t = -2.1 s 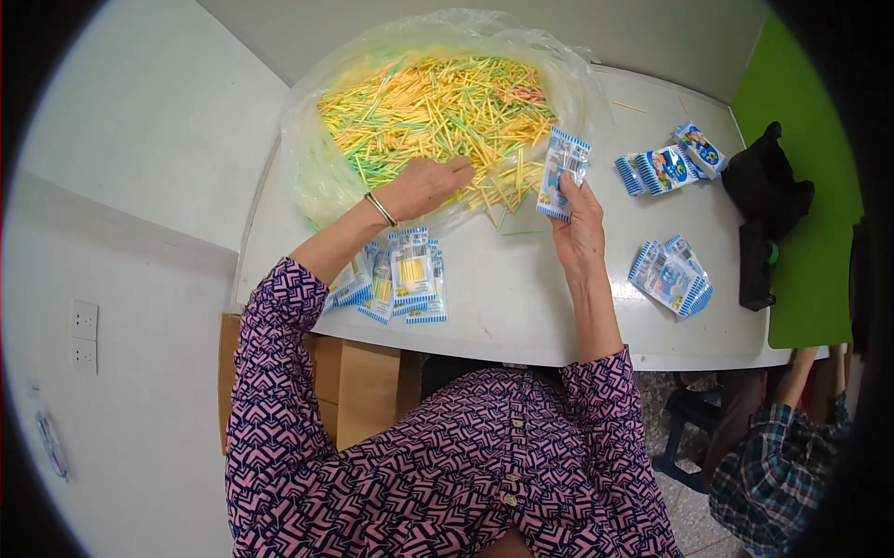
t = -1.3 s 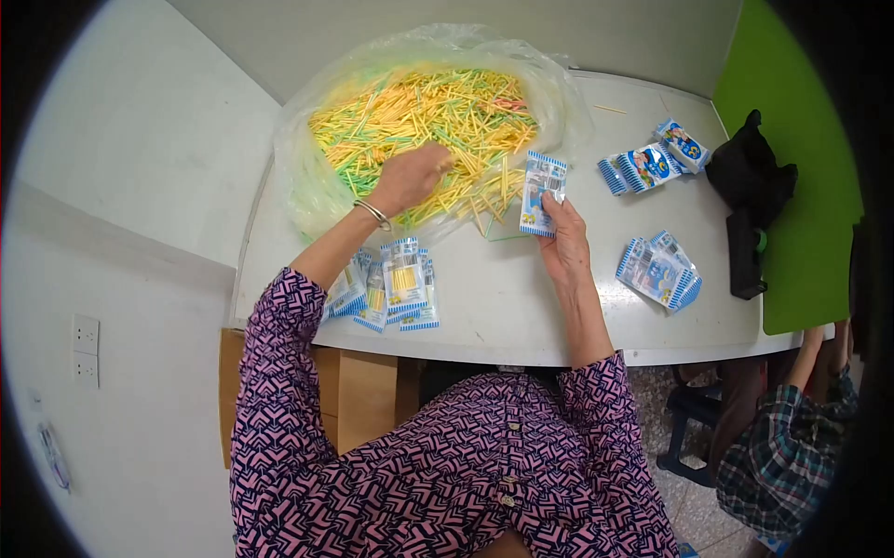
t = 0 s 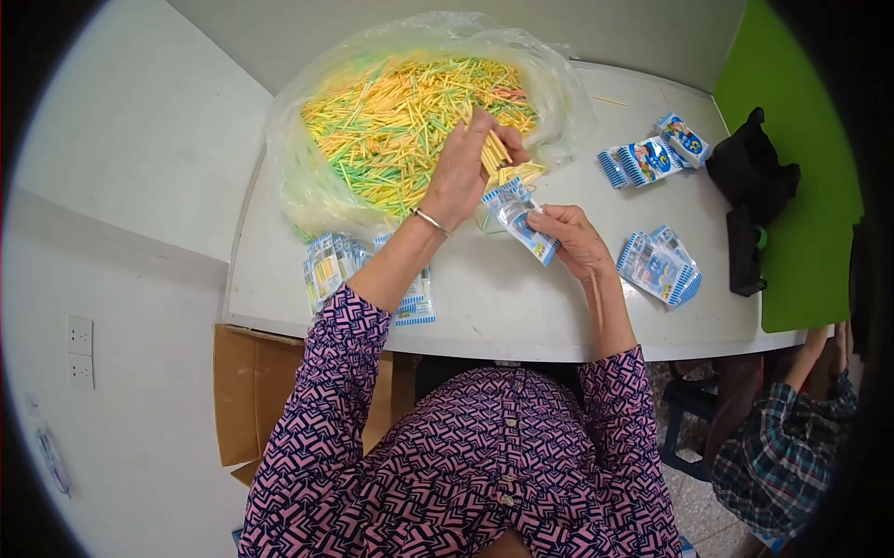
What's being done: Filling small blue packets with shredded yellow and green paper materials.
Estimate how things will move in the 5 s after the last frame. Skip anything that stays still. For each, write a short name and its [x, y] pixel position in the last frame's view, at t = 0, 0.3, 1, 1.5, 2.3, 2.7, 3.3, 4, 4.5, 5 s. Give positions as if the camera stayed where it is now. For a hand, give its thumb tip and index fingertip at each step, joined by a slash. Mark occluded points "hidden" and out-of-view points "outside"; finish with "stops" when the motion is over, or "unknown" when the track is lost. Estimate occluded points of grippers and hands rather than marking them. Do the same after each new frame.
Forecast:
small blue and clear packet: [521, 220] [524, 227] [524, 238] [520, 231] [498, 242] [481, 255] [388, 279] stops
small blue and clear packet: hidden hidden hidden hidden hidden hidden [650, 251] [548, 217] [547, 212] [508, 236]
bunch of yellow paper sticks: [493, 151] [498, 171] [494, 189] [518, 228] [496, 249] [476, 261] [386, 284] stops
left hand: [480, 110]/[497, 133] [493, 132]/[517, 156] [500, 158]/[516, 178] [502, 177]/[517, 174] [511, 217]/[515, 196] [495, 233]/[501, 218] [457, 226]/[459, 201] [538, 204]/[537, 173] [537, 206]/[533, 197] [496, 215]/[490, 208]
right hand: [531, 215]/[521, 220] [534, 222]/[527, 231] [531, 237]/[524, 246] [529, 228]/[516, 231] [500, 251]/[491, 248] [486, 264]/[479, 262] [656, 251]/[673, 234] [551, 212]/[545, 212] [552, 219]/[554, 219] [519, 231]/[520, 241]

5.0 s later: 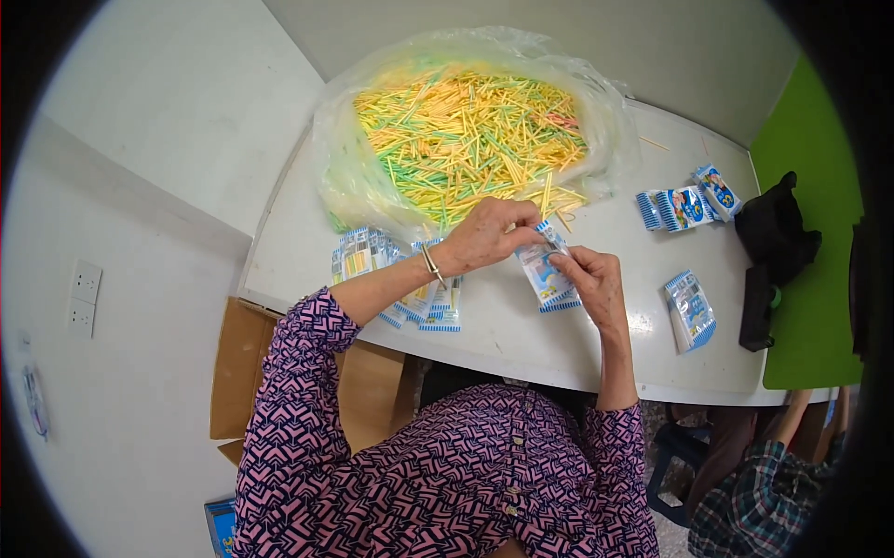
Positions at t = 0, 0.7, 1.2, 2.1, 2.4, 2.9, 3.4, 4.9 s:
small blue and clear packet: [545, 261] [525, 271] [521, 269] [523, 264] [538, 239] [526, 147] [540, 149] [531, 218]
bunch of yellow and green paper sticks: hidden hidden hidden hidden [442, 110] [494, 157] [512, 165] [501, 149]
left hand: [538, 239]/[532, 231] [457, 130]/[450, 127] [453, 134]/[449, 124] [445, 126]/[438, 120] [451, 119]/[442, 119] [507, 137]/[507, 140] [514, 142]/[514, 145] [494, 112]/[512, 134]
right hand: [556, 257]/[554, 267] [536, 267]/[539, 282] [534, 262]/[540, 282] [534, 259]/[541, 276] [553, 236]/[544, 250] [549, 153]/[541, 144] [545, 148]/[537, 141] [542, 214]/[533, 222]

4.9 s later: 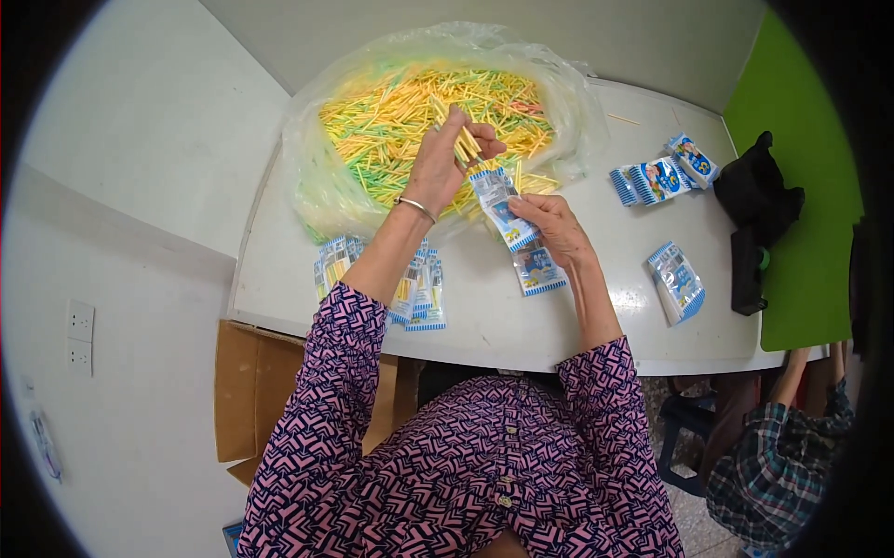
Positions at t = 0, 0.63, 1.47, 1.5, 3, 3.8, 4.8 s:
small blue and clear packet: [503, 208] [510, 237] [506, 251] [507, 251] [511, 251] [492, 203] [445, 253]
bunch of yellow and green paper sticks: [464, 144] [461, 166] [475, 201] [476, 203] [475, 196] [494, 210] [444, 262]
left hand: [452, 107]/[473, 128] [459, 133]/[481, 151] [475, 165]/[506, 198] [477, 167]/[506, 199] [484, 183]/[516, 199] [476, 152]/[487, 149] [456, 243]/[463, 228]
right hand: [513, 203]/[505, 212] [519, 232]/[515, 236] [519, 244]/[514, 252] [518, 245]/[514, 253] [520, 244]/[513, 253] [502, 199]/[492, 197] [504, 251]/[510, 241]

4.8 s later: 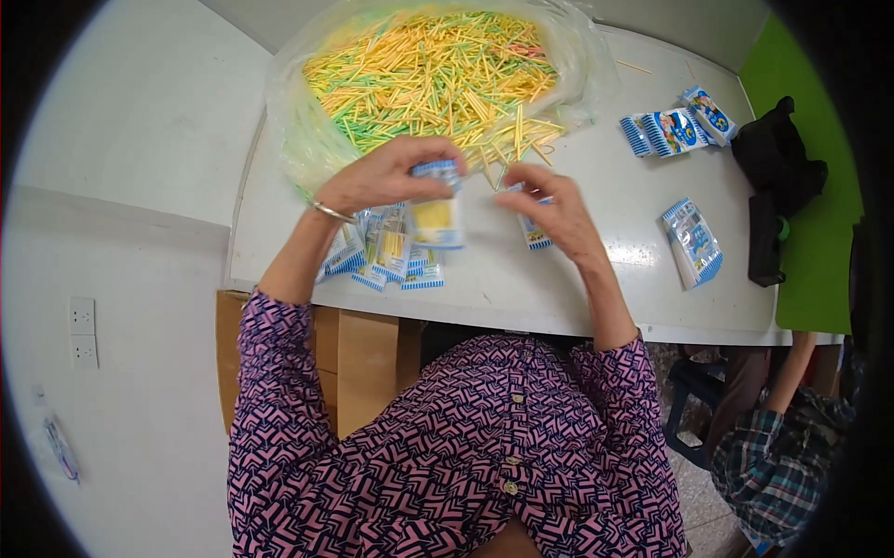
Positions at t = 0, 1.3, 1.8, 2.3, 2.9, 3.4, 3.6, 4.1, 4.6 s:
small blue and clear packet: [436, 205] [374, 231] stops
small blue and clear packet: [534, 223] [537, 193] [525, 198] [523, 194] [519, 195] [526, 190] [528, 181] [507, 103] [477, 78]
bunch of yellow and green paper sticks: [434, 215] hidden [372, 239] stops
bunch of yellow paper sticks: hidden hidden hidden hidden hidden hidden [375, 48] [399, 61] [443, 90]
left hand: [450, 193]/[458, 177] [529, 177]/[527, 173] [518, 175]/[516, 171] [354, 98]/[374, 78] [386, 100]/[397, 79] [387, 62]/[382, 60] [385, 49]/[377, 55] [386, 37]/[404, 43] [430, 63]/[446, 66]
right hand: [506, 202]/[512, 190] [546, 196]/[554, 182] [536, 190]/[535, 198] [539, 192]/[540, 207] [537, 194]/[536, 207] [539, 187]/[534, 197] [541, 179]/[536, 192] [515, 110]/[505, 104] [480, 85]/[469, 75]

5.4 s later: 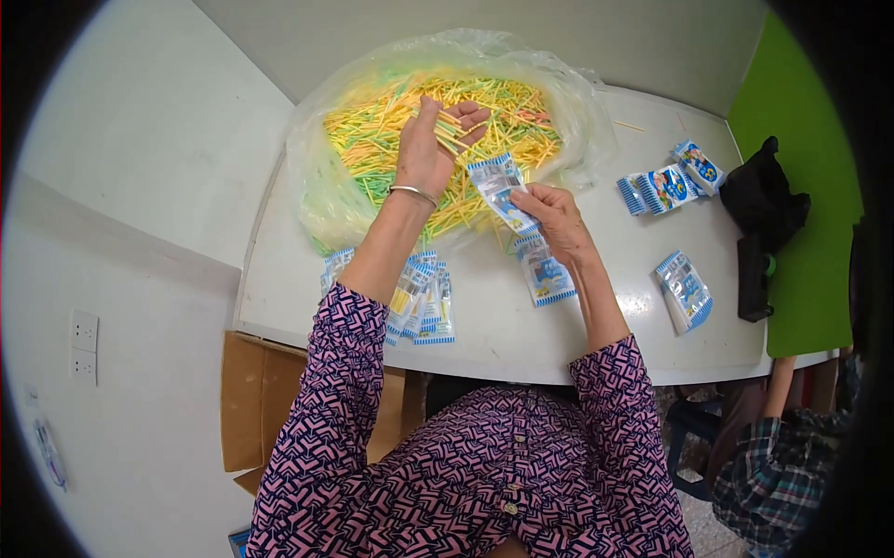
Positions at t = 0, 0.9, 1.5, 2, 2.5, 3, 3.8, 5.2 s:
small blue and clear packet: [504, 193] [534, 239] [532, 243] [413, 291] [403, 283] stops
small blue and clear packet: [545, 271] [545, 271] [545, 271] [545, 271] [550, 269] [529, 265] [513, 264] [536, 249]
bunch of yellow paper sticks: [450, 131] [496, 186] [517, 251] [400, 295] hidden hidden [399, 296] [399, 296]
left hand: [430, 96]/[452, 107] [504, 171]/[521, 180] [518, 226]/[518, 205] [413, 263]/[418, 240] [537, 245]/[533, 219] [529, 246]/[521, 236] [356, 157]/[362, 147] [381, 112]/[381, 123]
right hand: [515, 197]/[512, 205] [535, 238]/[528, 245] [529, 244]/[518, 239] [556, 267]/[573, 253] [555, 262]/[560, 250] [535, 261]/[537, 268] [527, 260]/[534, 275] [532, 244]/[527, 252]

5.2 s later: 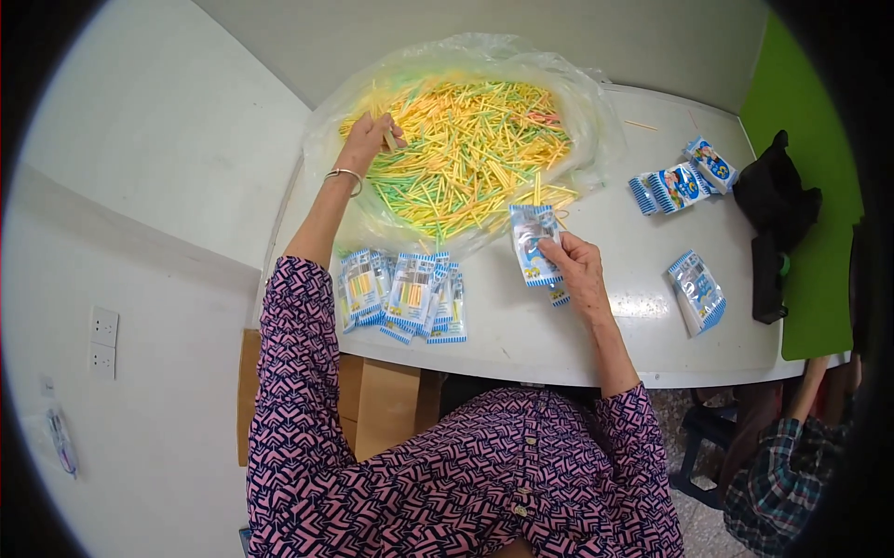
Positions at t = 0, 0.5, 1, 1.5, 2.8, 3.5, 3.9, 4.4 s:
small blue and clear packet: [411, 290] [411, 290] [411, 290] [411, 290] [411, 290] [411, 290] [411, 290] [395, 273]
small blue and clear packet: [536, 246] [544, 157] [522, 152] [512, 220] [508, 239] [486, 254] [471, 271] [432, 284]
bunch of yellow and green paper sticks: [387, 135] [507, 179] [496, 175] [473, 147] [514, 242] [506, 250] [496, 270] [460, 285]
left hand: [392, 117]/[392, 127] [500, 152]/[502, 159] [490, 147]/[501, 158] [460, 113]/[489, 127] [508, 227]/[511, 189] [509, 232]/[515, 208] [415, 278]/[418, 251] [427, 259]/[425, 245]
right hand: [542, 243]/[537, 251] [533, 162]/[517, 158] [524, 153]/[514, 150] [523, 218]/[521, 224] [526, 231]/[511, 227] [500, 262]/[498, 264] [488, 275]/[488, 286] [455, 294]/[452, 296]

